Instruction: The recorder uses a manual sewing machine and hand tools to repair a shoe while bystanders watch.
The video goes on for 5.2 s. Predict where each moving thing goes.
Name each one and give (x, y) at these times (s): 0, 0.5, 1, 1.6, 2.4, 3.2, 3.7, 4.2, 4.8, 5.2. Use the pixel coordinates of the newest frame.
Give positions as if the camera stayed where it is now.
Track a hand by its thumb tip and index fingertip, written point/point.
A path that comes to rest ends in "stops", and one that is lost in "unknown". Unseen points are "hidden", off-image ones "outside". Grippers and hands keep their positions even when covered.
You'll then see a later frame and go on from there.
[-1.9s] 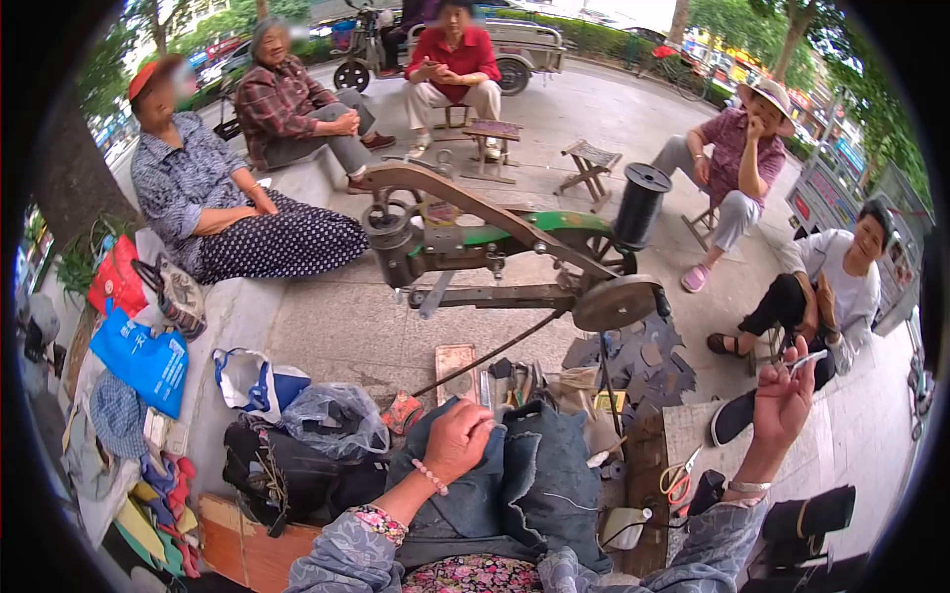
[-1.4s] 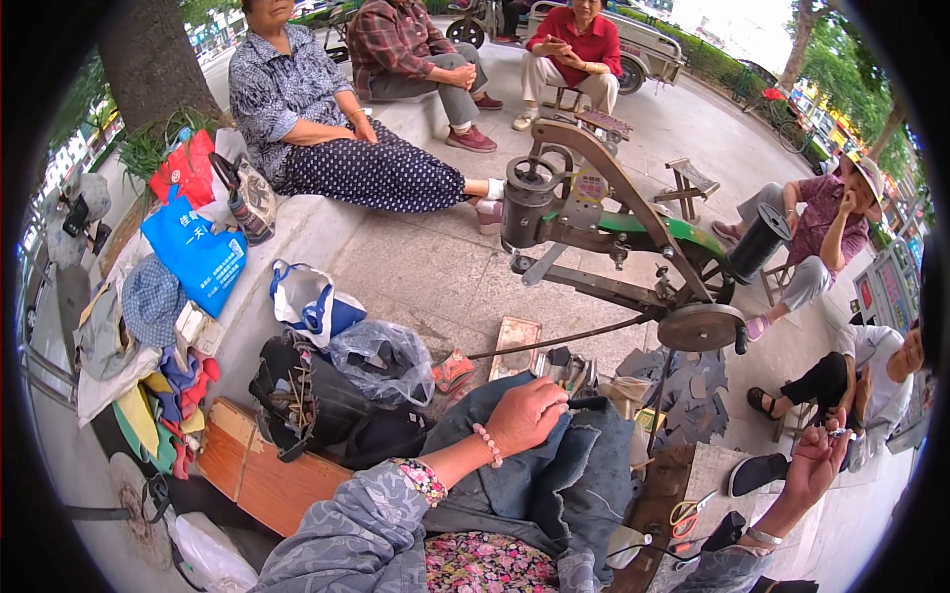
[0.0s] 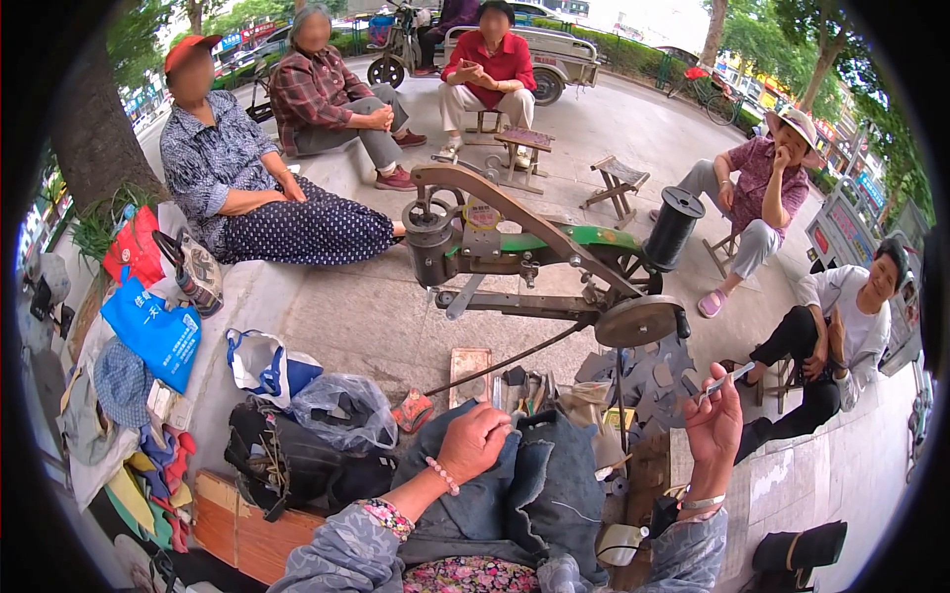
metal tweezers: (726, 380) (691, 371) (595, 420) (591, 427) (611, 416) (676, 345) (671, 348) (635, 380) (570, 417) (582, 421)
right hand: (731, 380)/(718, 368) (689, 372)/(682, 369) (582, 423)/(580, 412) (583, 433)/(584, 414) (623, 402)/(606, 405) (704, 326)/(685, 325) (690, 318)/(684, 314) (673, 357)/(640, 349) (617, 378)/(564, 391) (607, 397)/(576, 401)

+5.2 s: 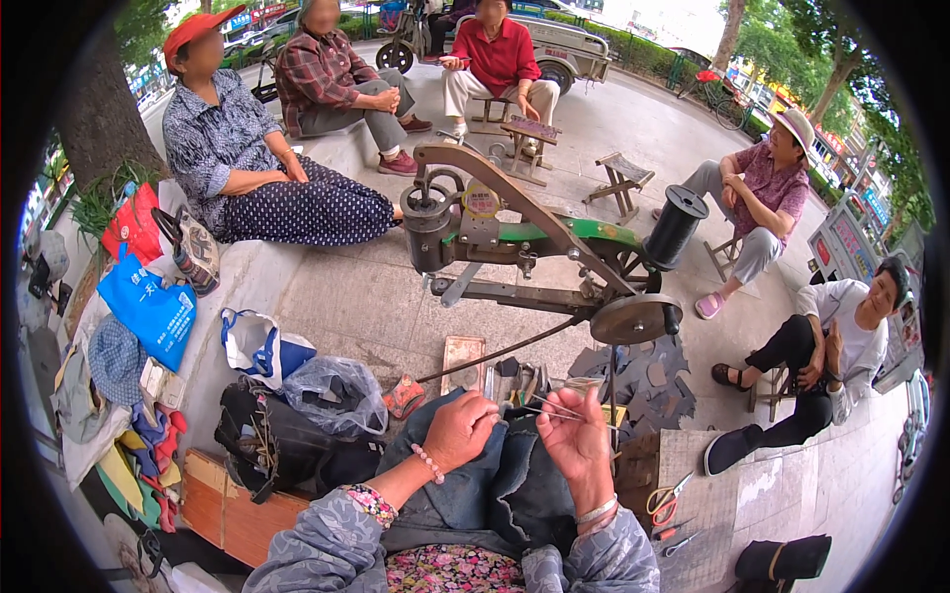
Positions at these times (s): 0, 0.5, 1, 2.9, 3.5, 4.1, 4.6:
metal tweezers: (572, 415) (579, 441) (575, 445) (576, 402) (570, 404) (557, 404) (559, 401)
right hand: (598, 392)/(567, 395) (576, 446)/(576, 423) (575, 453)/(578, 430) (545, 405)/(551, 392) (543, 406)/(547, 392) stops

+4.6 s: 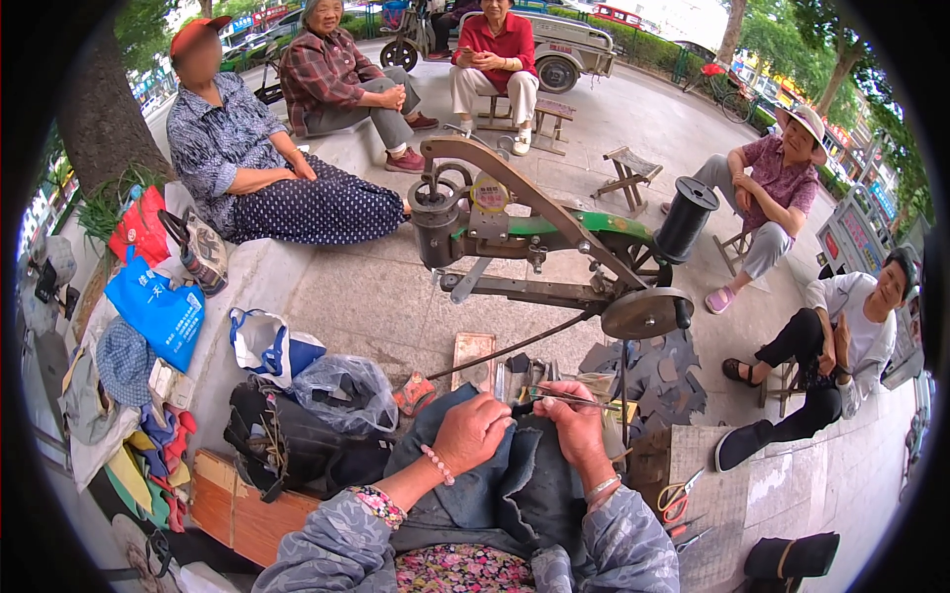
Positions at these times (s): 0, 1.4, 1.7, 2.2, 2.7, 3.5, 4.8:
metal tweezers: (570, 399) (568, 387) (531, 342) (526, 308) (529, 304) (503, 289) (524, 325)
left hand: (505, 421)/(506, 414) (497, 407)/(497, 404) (448, 345)/(452, 344) (321, 422)/(324, 418) (280, 305)/(274, 300) (457, 296)/(459, 309) (385, 344)/(394, 351)
right hand: (547, 402)/(552, 388) (543, 391)/(546, 375) (509, 354)/(507, 337) (508, 315)/(504, 302) (518, 312)/(514, 298) (481, 304)/(481, 296) (503, 344)/(498, 328)

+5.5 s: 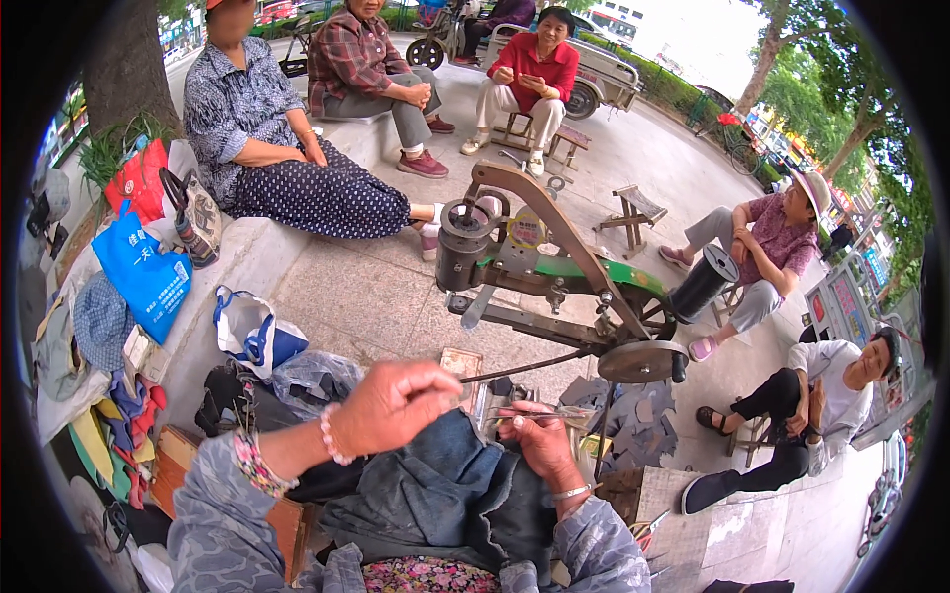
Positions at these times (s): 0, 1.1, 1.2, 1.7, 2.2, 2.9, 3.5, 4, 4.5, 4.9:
metal tweezers: (537, 414) (542, 412) (544, 412) (542, 412) (547, 407) (507, 315) (504, 310) stops
left hand: (442, 400)/(448, 392) (363, 389)/(369, 389) (414, 416)/(417, 410) (472, 475)/(475, 467) stops
right hand: (518, 422)/(515, 405) (515, 418)/(511, 405) (516, 417)/(513, 403) (515, 416)/(513, 402) (520, 409)/(521, 394) (488, 315)/(491, 305) (480, 310)/(483, 302) stops

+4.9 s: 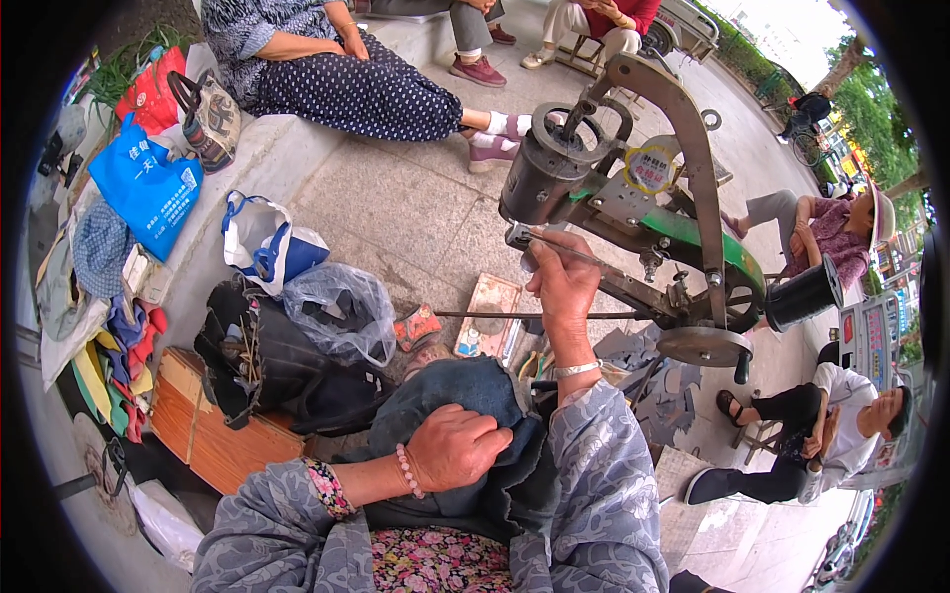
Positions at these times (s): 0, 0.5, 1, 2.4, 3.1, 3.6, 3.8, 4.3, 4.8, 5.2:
metal tweezers: (566, 249) (573, 247) (580, 256) (579, 258) (592, 271) (642, 332) (656, 398) (539, 373) hidden hidden
left hand: (499, 447)/(503, 441) (498, 446)/(502, 442) (495, 447)/(500, 440) (492, 444)/(497, 437) (493, 448)/(500, 440) (488, 438)/(496, 428) (480, 439)/(490, 431) (472, 443)/(490, 430) (480, 435)/(489, 426) (486, 431)/(495, 424)
right hand: (536, 244)/(539, 236) (539, 238)/(542, 230) (553, 251)/(559, 242) (549, 253)/(559, 242) (560, 260)/(565, 253) (615, 326)/(621, 313) (644, 390)/(641, 383) (534, 390)/(535, 390) (551, 419)/(554, 413) (557, 522)/(555, 519)

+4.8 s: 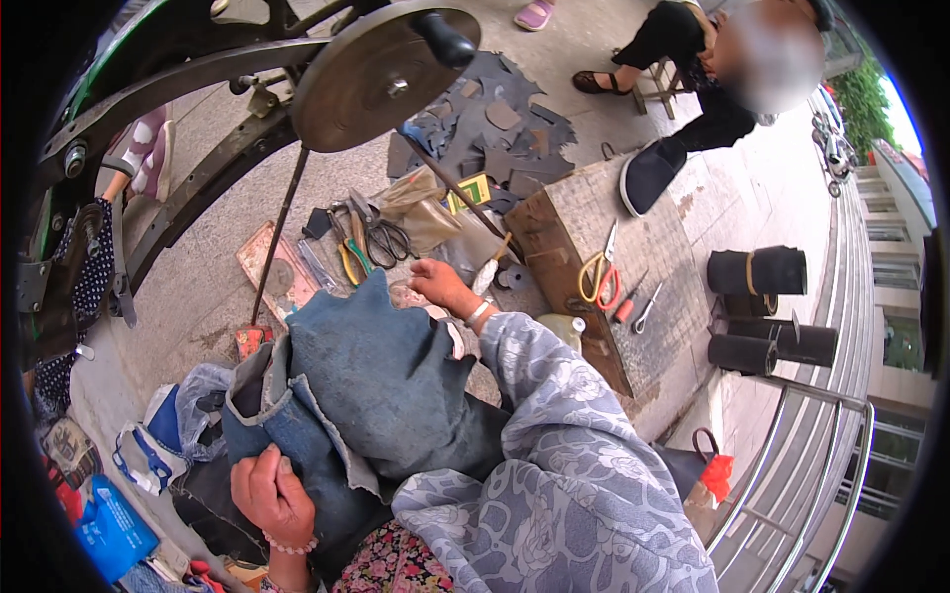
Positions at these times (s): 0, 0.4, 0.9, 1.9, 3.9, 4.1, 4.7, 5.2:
small metal bobbin: hidden hidden hidden hidden (338, 475) (329, 474) (294, 441) (325, 383)
left hand: (281, 463)/(274, 451) (280, 454)/(276, 443) (298, 453)/(291, 444) (303, 448)/(294, 443) (344, 491)/(327, 488) (332, 494)/(318, 492) (275, 458)/(260, 460) (181, 232)/(165, 218)
right hand: (410, 284)/(410, 272) (528, 354)/(524, 351) (503, 373)/(501, 369) (149, 294)/(136, 264) (346, 453)/(326, 451) (343, 457)/(318, 452) (314, 418)/(287, 408) (344, 375)/(320, 362)

